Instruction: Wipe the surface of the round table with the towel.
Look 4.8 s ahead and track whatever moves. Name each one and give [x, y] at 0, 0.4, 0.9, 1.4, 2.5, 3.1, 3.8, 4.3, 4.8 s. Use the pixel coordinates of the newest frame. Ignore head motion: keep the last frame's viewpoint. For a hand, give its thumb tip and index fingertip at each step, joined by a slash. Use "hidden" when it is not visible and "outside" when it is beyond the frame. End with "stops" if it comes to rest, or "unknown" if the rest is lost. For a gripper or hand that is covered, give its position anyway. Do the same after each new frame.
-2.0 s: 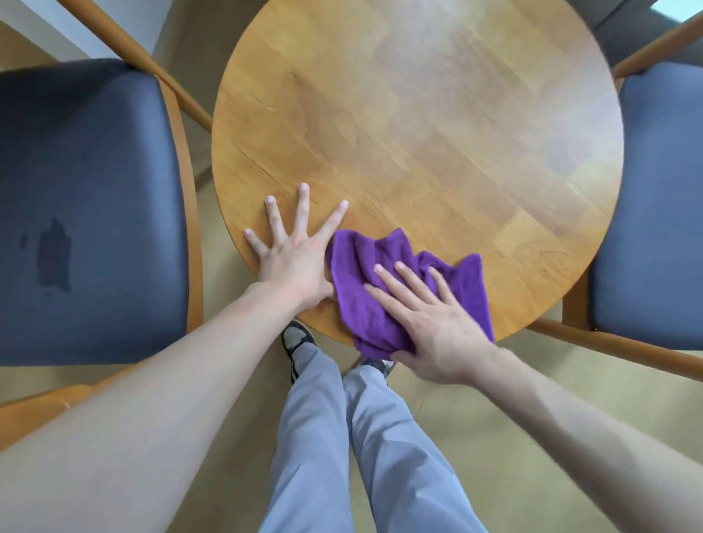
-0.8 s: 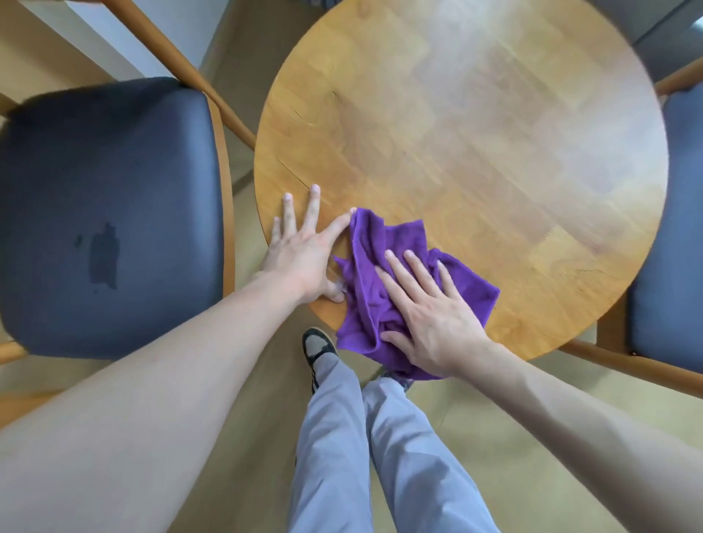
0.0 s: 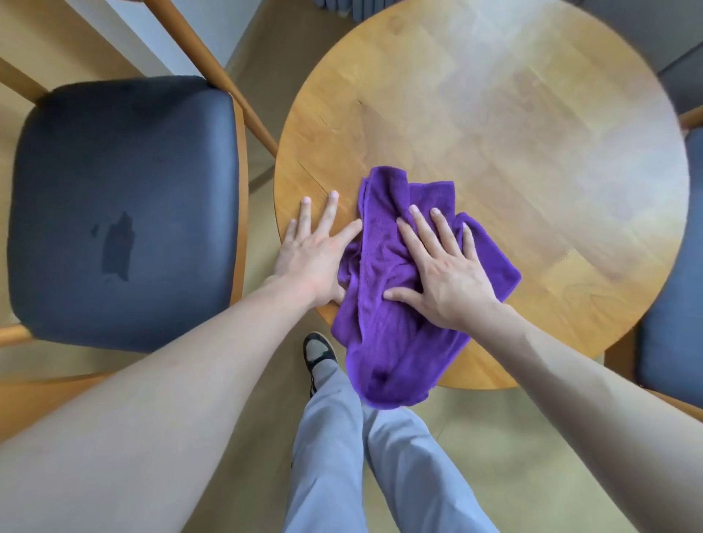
purple towel: [409, 284] [420, 244] [363, 218] [351, 254] [360, 271] [342, 240] [344, 212] [361, 237] [351, 223]
left hand: [345, 293]/[360, 216] [366, 289]/[366, 249] [364, 259]/[337, 173] [348, 300]/[336, 213] [379, 320]/[336, 246] [356, 270]/[315, 222] [372, 227]/[332, 152] [390, 274]/[353, 185] [382, 246]/[334, 167]
right hand: [383, 289]/[406, 219] [404, 235]/[435, 197] [398, 262]/[391, 239] [389, 303]/[378, 274] [413, 296]/[377, 273] [413, 286]/[377, 263] [419, 221]/[380, 123] [419, 218]/[392, 113] [414, 217]/[391, 111]

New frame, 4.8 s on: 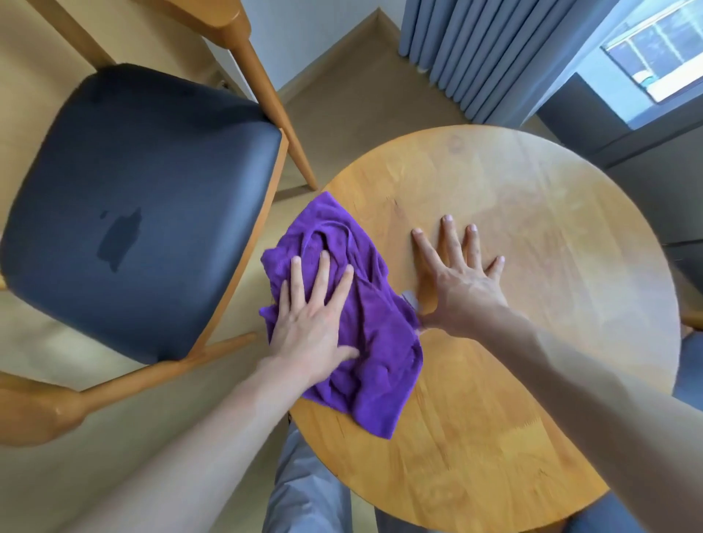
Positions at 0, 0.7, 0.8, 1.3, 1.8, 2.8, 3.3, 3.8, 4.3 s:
purple towel: [343, 316] [350, 295] [348, 316] [348, 288] [357, 289] [392, 273] [384, 257] [407, 226] [400, 243]
left hand: [364, 347]/[346, 259] [360, 308]/[355, 221] [358, 349]/[357, 261] [344, 298]/[366, 201] [362, 300]/[372, 211] [379, 288]/[443, 217] [373, 290]/[427, 208] [417, 238]/[449, 145] [397, 257]/[467, 176]
right hand: [404, 331]/[419, 226] [412, 332]/[419, 225] [412, 328]/[419, 223] [409, 338]/[419, 222] [454, 292]/[473, 188] [455, 284]/[484, 182] [453, 286]/[486, 183] [453, 280]/[492, 184] [452, 279]/[496, 185]

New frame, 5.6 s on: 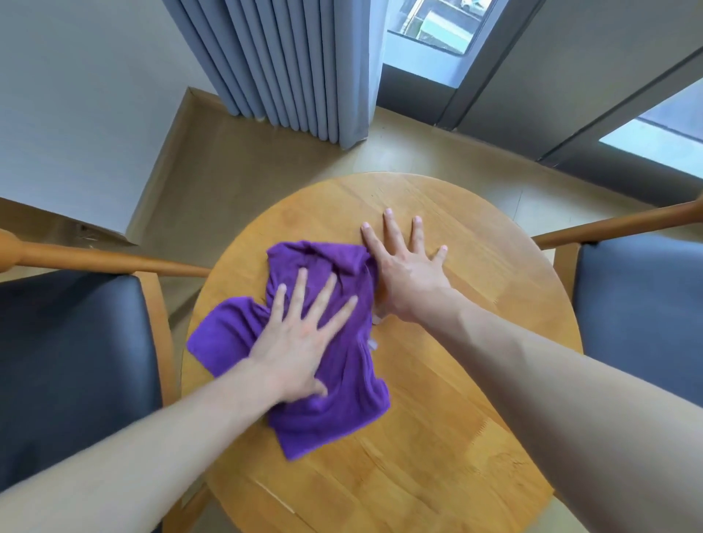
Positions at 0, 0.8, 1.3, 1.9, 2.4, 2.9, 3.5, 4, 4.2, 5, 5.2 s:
purple towel: [308, 343] [314, 324] [342, 288] [353, 311] [364, 308] [394, 273] [311, 310] [320, 303] [322, 318] [318, 315] [336, 288]
left hand: [331, 393]/[347, 287] [327, 365]/[338, 264] [377, 315]/[373, 196] [391, 339]/[381, 223] [401, 357]/[399, 240] [425, 287]/[430, 172] [311, 344]/[348, 236] [358, 332]/[341, 224] [342, 353]/[361, 244] [356, 330]/[314, 222] [369, 295]/[340, 183]
right hand: [375, 317]/[370, 222] [379, 310]/[370, 222] [417, 309]/[418, 210] [418, 309]/[424, 209] [440, 292]/[446, 205] [443, 278]/[458, 202] [427, 292]/[415, 206] [403, 309]/[383, 216] [403, 310]/[384, 221] [402, 307]/[386, 212] [414, 310]/[439, 225]

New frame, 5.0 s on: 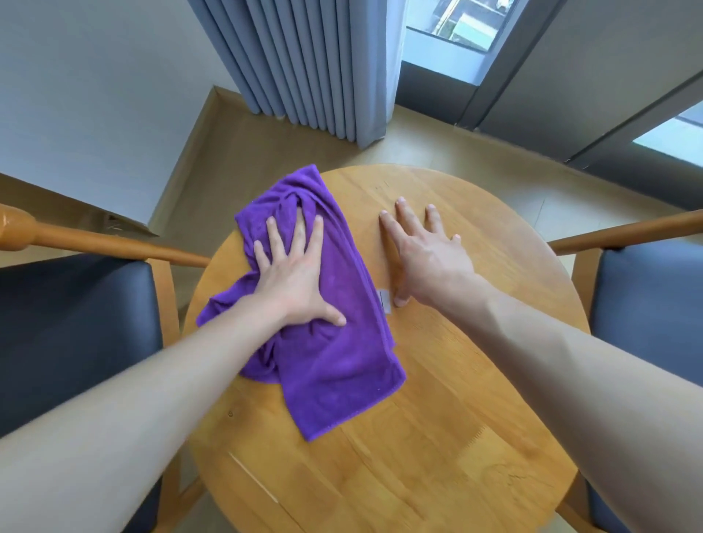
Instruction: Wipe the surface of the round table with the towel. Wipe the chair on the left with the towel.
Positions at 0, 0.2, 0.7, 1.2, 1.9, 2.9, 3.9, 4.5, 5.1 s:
purple towel: [313, 308] [333, 281] [373, 310] [383, 277] [331, 338] [302, 459] outside outside [91, 316]
left hand: [351, 325]/[314, 213] [367, 290]/[343, 175] [394, 362]/[443, 261] [417, 300]/[418, 188] [358, 353]/[300, 267] [253, 447]/[217, 415] outside outside [38, 378]/[20, 297]
right hand: [401, 305]/[388, 206] [413, 308]/[442, 221] [436, 314]/[469, 227] [442, 306]/[471, 220] [382, 339]/[369, 265] [308, 440]/[298, 431] outside/[10, 452] [24, 310]/[40, 303] [40, 299]/[65, 255]

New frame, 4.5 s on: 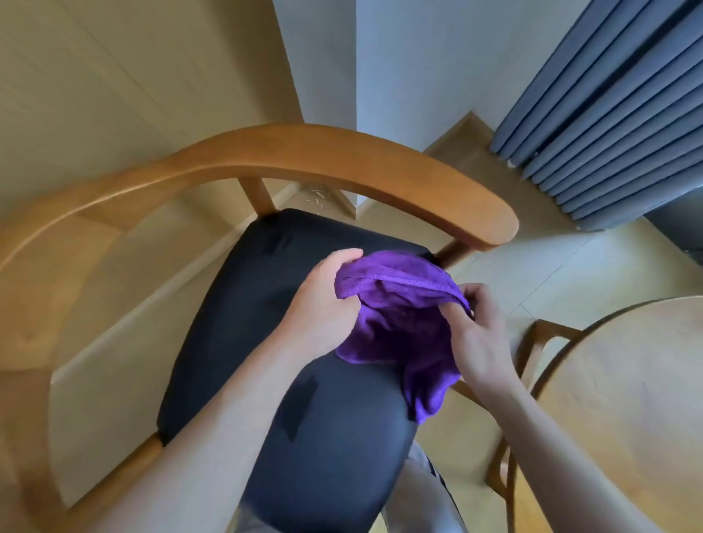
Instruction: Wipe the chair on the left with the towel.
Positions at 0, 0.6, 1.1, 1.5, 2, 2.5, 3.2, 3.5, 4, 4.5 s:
purple towel: [401, 316] [393, 304] [401, 336] [394, 313] [396, 332] [391, 350] [402, 334] [410, 320] [403, 312] [400, 355]
left hand: [351, 297]/[366, 254] [312, 334]/[334, 253] [313, 332]/[335, 258] [302, 384]/[332, 296] [303, 385]/[328, 293] [315, 374]/[334, 300] [311, 392]/[328, 311] [312, 415]/[325, 314] [290, 421]/[325, 320] [298, 349]/[325, 309]
right hand: [446, 304]/[447, 299] [353, 264]/[382, 232] [419, 322]/[432, 310] [396, 281]/[405, 254] [376, 329]/[387, 299] [398, 314]/[401, 306] [414, 323]/[419, 310] [430, 284]/[436, 270] [402, 283]/[406, 265] [372, 343]/[376, 340]

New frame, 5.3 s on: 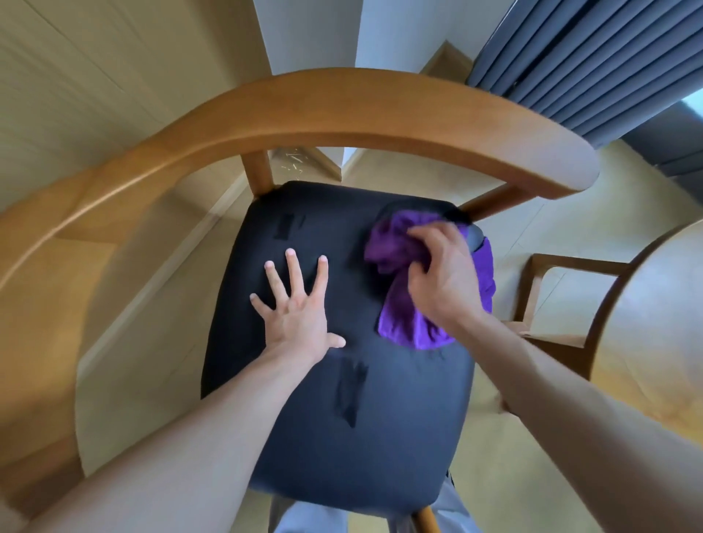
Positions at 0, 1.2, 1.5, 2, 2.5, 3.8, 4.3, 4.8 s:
purple towel: [423, 277] [432, 287] [433, 260] [432, 289] [434, 289] [398, 244] [400, 292] [402, 300]
left hand: [346, 339]/[319, 254] [310, 336]/[319, 251] [308, 338]/[319, 252] [308, 337]/[318, 251] [306, 337]/[317, 252] [299, 337]/[318, 253] [269, 353]/[293, 268] [269, 357]/[292, 268]
right hand: [422, 266]/[412, 234] [411, 292]/[408, 273] [425, 237]/[433, 209] [437, 268]/[436, 248] [432, 276]/[416, 257] [352, 236]/[352, 203] [361, 277]/[353, 268] [330, 317]/[322, 292]

